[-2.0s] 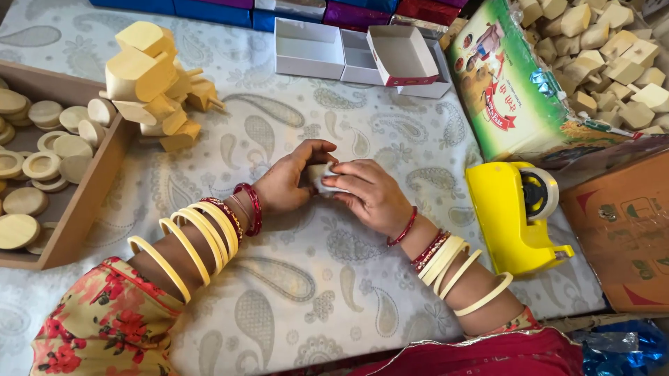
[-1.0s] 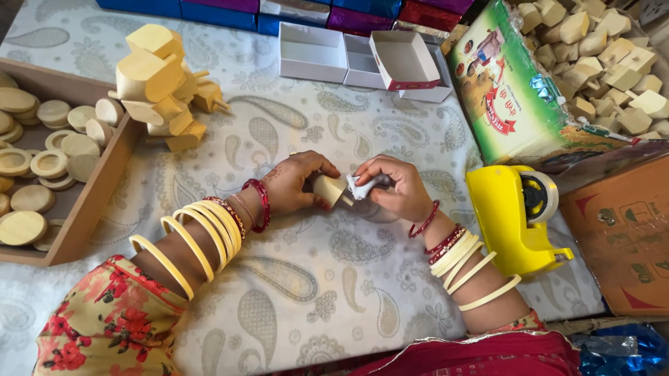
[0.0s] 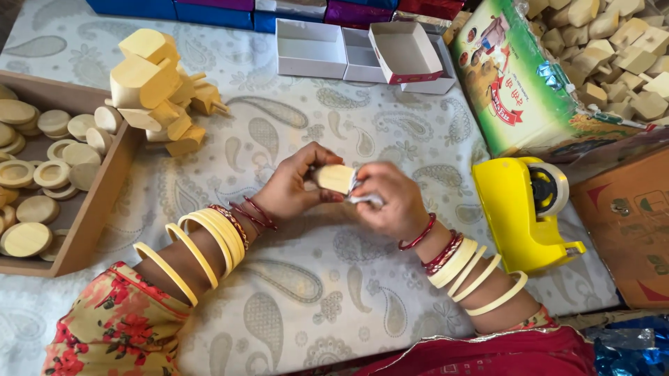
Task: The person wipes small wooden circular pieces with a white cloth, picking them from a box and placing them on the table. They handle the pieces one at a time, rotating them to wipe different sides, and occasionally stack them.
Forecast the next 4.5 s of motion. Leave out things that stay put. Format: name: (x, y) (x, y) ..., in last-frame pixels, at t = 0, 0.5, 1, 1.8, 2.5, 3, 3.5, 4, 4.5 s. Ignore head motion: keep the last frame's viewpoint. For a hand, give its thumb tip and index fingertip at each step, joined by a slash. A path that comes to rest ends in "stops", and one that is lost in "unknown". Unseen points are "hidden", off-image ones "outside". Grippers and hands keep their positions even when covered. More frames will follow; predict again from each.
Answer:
white cloth: (363, 195) (366, 194) (355, 186) (353, 188) (354, 190) (351, 184) stops
wooden spinning top block: (334, 179) (338, 186) (206, 37) (102, 29) (108, 30) stops
left hand: (339, 198)/(339, 163) (342, 205)/(343, 172) (226, 57)/(197, 6) (132, 41)/(71, 6) outside (44, 147)/outside (63, 178)/outside (38, 192)/outside (59, 174)/(24, 117)
right hand: (357, 198)/(361, 192) (364, 201)/(365, 190) (357, 189)/(355, 179) (354, 195)/(351, 184) (354, 196)/(352, 185) (352, 189)/(349, 178) (352, 184)/(348, 173) stops

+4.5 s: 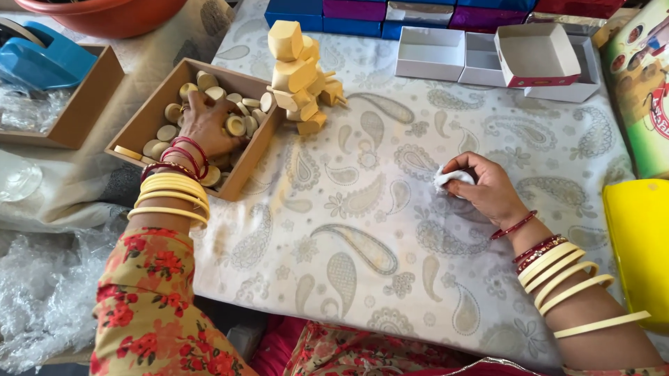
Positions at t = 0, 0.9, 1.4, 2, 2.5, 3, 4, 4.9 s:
white cloth: (451, 179) (450, 181) (453, 181) (492, 170) (481, 168) (481, 171) (473, 179) (467, 174)
small wooden disc: hidden hidden hidden hidden hidden (457, 190) (453, 185) (449, 177)
left hand: (243, 141)/(234, 103) (235, 140)/(227, 107) (284, 126)/(276, 94) (449, 205)/(458, 175) (451, 206)/(456, 197) (430, 184)/(437, 174) (441, 198)/(449, 164) (446, 191)/(459, 167)
right hand: (450, 184)/(446, 173) (449, 184)/(445, 174) (448, 188)/(446, 175) (489, 173)/(494, 160) (477, 173)/(480, 161) (487, 179)/(487, 163) (468, 184)/(465, 176) (459, 179)/(463, 168)

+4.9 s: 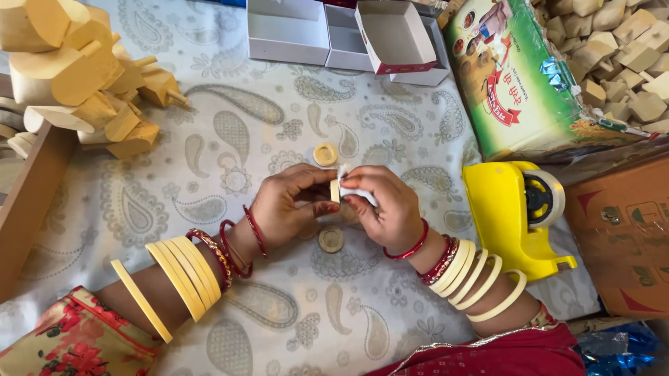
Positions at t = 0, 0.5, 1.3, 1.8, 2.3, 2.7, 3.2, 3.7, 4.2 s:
white cloth: (354, 188) (355, 198) (351, 214) (341, 192) (353, 183) (354, 183) (353, 182) (348, 193) (363, 173)
small wooden disc: (334, 191) (336, 191) (342, 200) (340, 195) (337, 189) (337, 187) (336, 189) (312, 171) (290, 154)
left hand: (334, 209)/(342, 178) (332, 205)/(341, 177) (330, 209)/(348, 186) (321, 193)/(328, 175) (339, 203)/(329, 191) (332, 198)/(329, 190) (338, 201)/(329, 190) (325, 203)/(325, 186) (295, 154)/(288, 144)
right hand: (346, 194)/(348, 181) (348, 208)/(355, 196) (356, 197)/(349, 186) (339, 204)/(347, 184) (355, 192)/(357, 175) (354, 191)/(357, 174) (354, 193)/(357, 176) (343, 201)/(344, 187) (361, 178)/(363, 163)

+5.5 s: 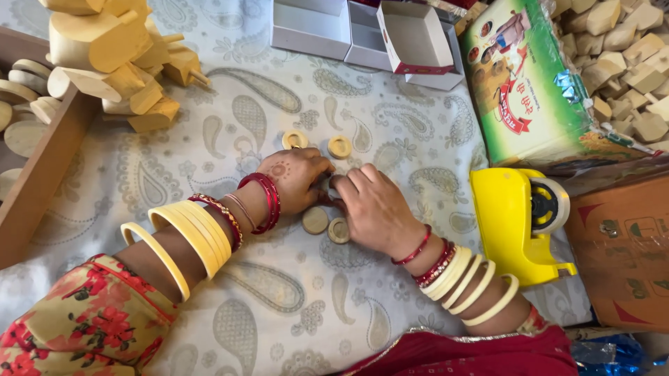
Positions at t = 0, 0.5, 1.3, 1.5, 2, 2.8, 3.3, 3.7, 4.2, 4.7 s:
white cloth: (333, 189) (335, 186) (343, 202) (344, 208) (356, 188) (354, 200) (360, 179) (354, 178) (348, 177) (339, 195)
small wooden disc: hidden hidden hidden hidden (339, 201) (337, 201) (338, 185) stops
left hand: (322, 194)/(327, 174) (323, 208)/(328, 171) (328, 215)/(335, 180) (329, 211)/(332, 185) (329, 213)/(334, 182) (326, 215)/(339, 184) (340, 195)/(325, 182) (337, 210)/(324, 161) (329, 196)/(330, 161) (326, 195)/(335, 166)
right hand: (347, 201)/(340, 185) (339, 201)/(335, 180) (354, 210)/(343, 196) (352, 212)/(342, 197) (346, 198)/(348, 180) (341, 216)/(349, 196) (347, 193)/(350, 168) (355, 192)/(327, 175) (351, 189)/(342, 169) (355, 197)/(346, 188)

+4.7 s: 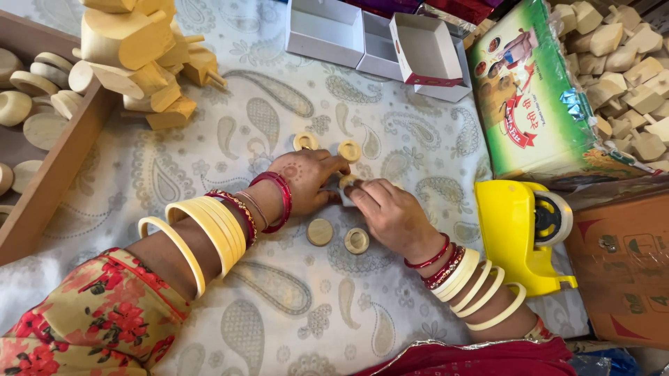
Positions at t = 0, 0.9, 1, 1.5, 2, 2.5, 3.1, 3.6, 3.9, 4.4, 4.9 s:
white cloth: (348, 198) (354, 206) (377, 190) (345, 187) (357, 203) (400, 159) (387, 154) (342, 178) (352, 186) (345, 195) (356, 197)
small wooden disc: (349, 150) (349, 150) (349, 150) (349, 150) (349, 150) (349, 150) (347, 168) hidden hidden hidden hidden
small wooden disc: (348, 184) (351, 185) (349, 186) (345, 191) (341, 197) (279, 116) stops
left hand: (334, 198)/(344, 170) (339, 194)/(346, 172) (341, 191)/(341, 182) (334, 206)/(337, 168) (336, 212)/(340, 180) (290, 125)/(264, 102) (336, 195)/(345, 167) (337, 196)/(352, 139) (336, 203)/(359, 154) (340, 204)/(359, 146) (339, 204)/(359, 148)
right hand: (363, 201)/(355, 191) (363, 206)/(357, 195) (370, 195)/(369, 187) (349, 208)/(343, 189) (352, 212)/(350, 195) (388, 159)/(398, 155) (384, 164)/(394, 142) (352, 196)/(346, 176) (351, 195)/(355, 184) (360, 206)/(354, 190) (352, 211)/(348, 192)

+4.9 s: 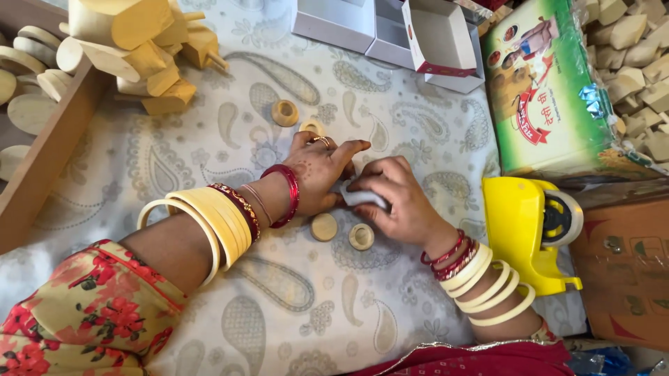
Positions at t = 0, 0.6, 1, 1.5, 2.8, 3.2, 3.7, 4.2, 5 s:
white cloth: (362, 197) (353, 196) (369, 191) (358, 208) hidden (363, 170) (411, 139) (398, 145) (403, 144)
small wooden disc: hidden hidden (353, 198) hidden hidden (333, 156) (316, 144) (306, 119) (265, 81)
small wooden disc: (284, 113) (284, 113) (284, 113) (284, 113) (284, 113) (284, 113) (284, 113) (254, 100) hidden
left hand: (343, 203)/(366, 144) (344, 205)/(366, 152) (344, 209)/(365, 149) (341, 212)/(353, 183) (322, 159)/(343, 131) (335, 179)/(351, 140) (318, 143)/(322, 129) (238, 89)/(253, 79) (285, 103)/(287, 69)
right hand: (357, 212)/(354, 192) (368, 207)/(361, 195) (367, 202)/(366, 183) (377, 207)/(361, 196) (356, 187)/(350, 159) (366, 174)/(355, 160) (424, 141)/(422, 120) (406, 146)/(400, 128) (406, 147)/(405, 127)

